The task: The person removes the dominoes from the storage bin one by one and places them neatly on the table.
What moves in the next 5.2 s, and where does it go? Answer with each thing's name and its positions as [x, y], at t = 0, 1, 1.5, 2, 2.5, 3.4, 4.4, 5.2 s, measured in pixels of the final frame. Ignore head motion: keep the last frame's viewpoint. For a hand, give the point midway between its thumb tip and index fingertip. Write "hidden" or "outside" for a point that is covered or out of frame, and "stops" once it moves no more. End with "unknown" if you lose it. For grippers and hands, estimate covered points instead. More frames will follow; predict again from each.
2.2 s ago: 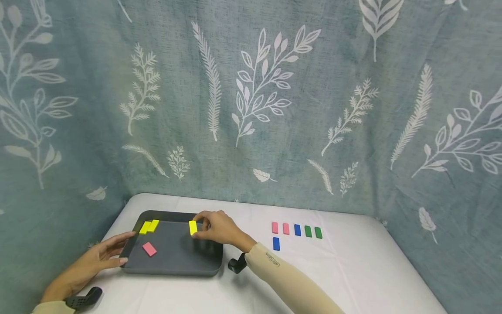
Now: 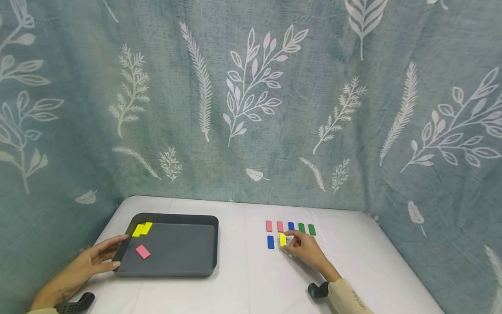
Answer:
right hand: [288, 238] [287, 239] [280, 232] [253, 224] [222, 220] [179, 224] [160, 239] [155, 246]

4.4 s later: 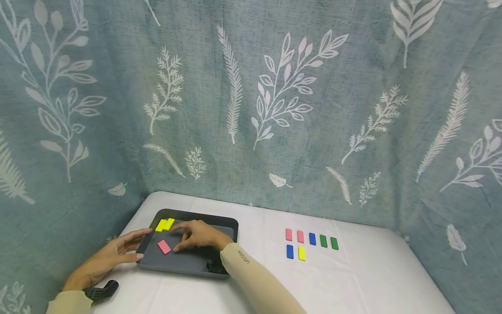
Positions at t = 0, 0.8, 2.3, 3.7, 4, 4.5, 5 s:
pink domino: [164, 247] [164, 246] [186, 231] [245, 232] [260, 233] [282, 240] [300, 249]
right hand: [182, 237] [177, 243] [196, 231] [253, 231] [267, 233] [289, 239] [306, 247]

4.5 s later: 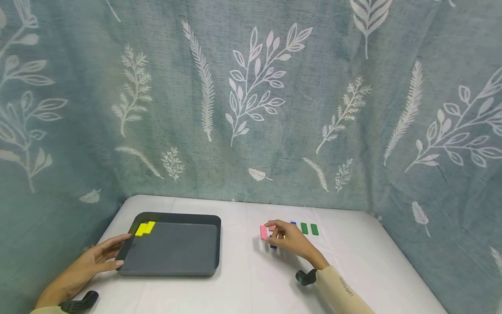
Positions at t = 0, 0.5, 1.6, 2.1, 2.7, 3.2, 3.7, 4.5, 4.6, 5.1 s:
pink domino: [264, 232] [282, 239] [296, 244] stops
right hand: [270, 230] [287, 236] [302, 240] [302, 238] [287, 221] [254, 216] [225, 214] [194, 211] [191, 212] [183, 215]

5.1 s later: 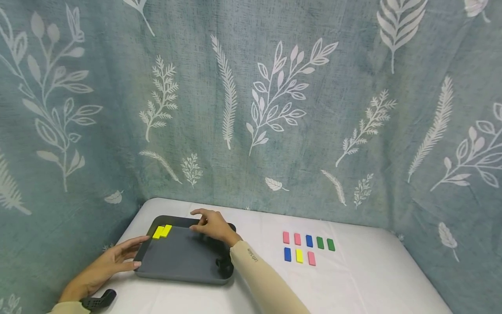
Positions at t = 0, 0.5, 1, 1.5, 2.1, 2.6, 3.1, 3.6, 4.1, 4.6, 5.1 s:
yellow domino: [166, 230] [166, 230] [166, 230] [166, 230] [166, 230] [165, 231] [166, 234] [173, 230] [193, 228] [215, 226] [235, 226]
right hand: [199, 220] [191, 227] [184, 229] [180, 231] [177, 230] [175, 230] [176, 231] [182, 227] [201, 226] [222, 224] [242, 225]

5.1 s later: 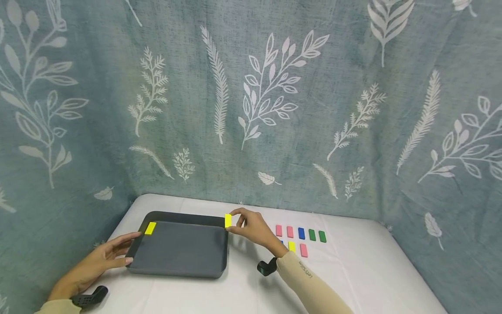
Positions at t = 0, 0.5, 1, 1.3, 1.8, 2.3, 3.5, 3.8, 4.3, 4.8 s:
yellow domino: [228, 221] [251, 229] [276, 236] [291, 243] [310, 250] [317, 251] stops
right hand: [235, 220] [258, 228] [282, 235] [296, 242] [315, 247] [320, 249] [313, 237] [293, 232] [255, 222] [223, 215]

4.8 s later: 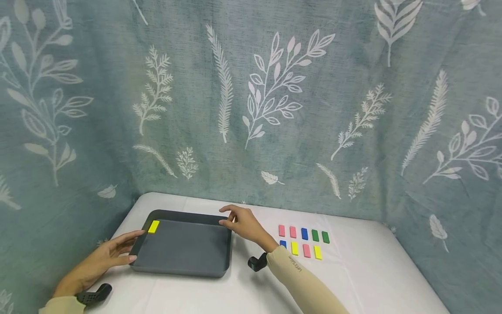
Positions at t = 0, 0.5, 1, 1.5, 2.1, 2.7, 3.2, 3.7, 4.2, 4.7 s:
right hand: [226, 214] [203, 211] [189, 212] [179, 217] [174, 222] [169, 221] [165, 222] [165, 221] [170, 225] [170, 223]

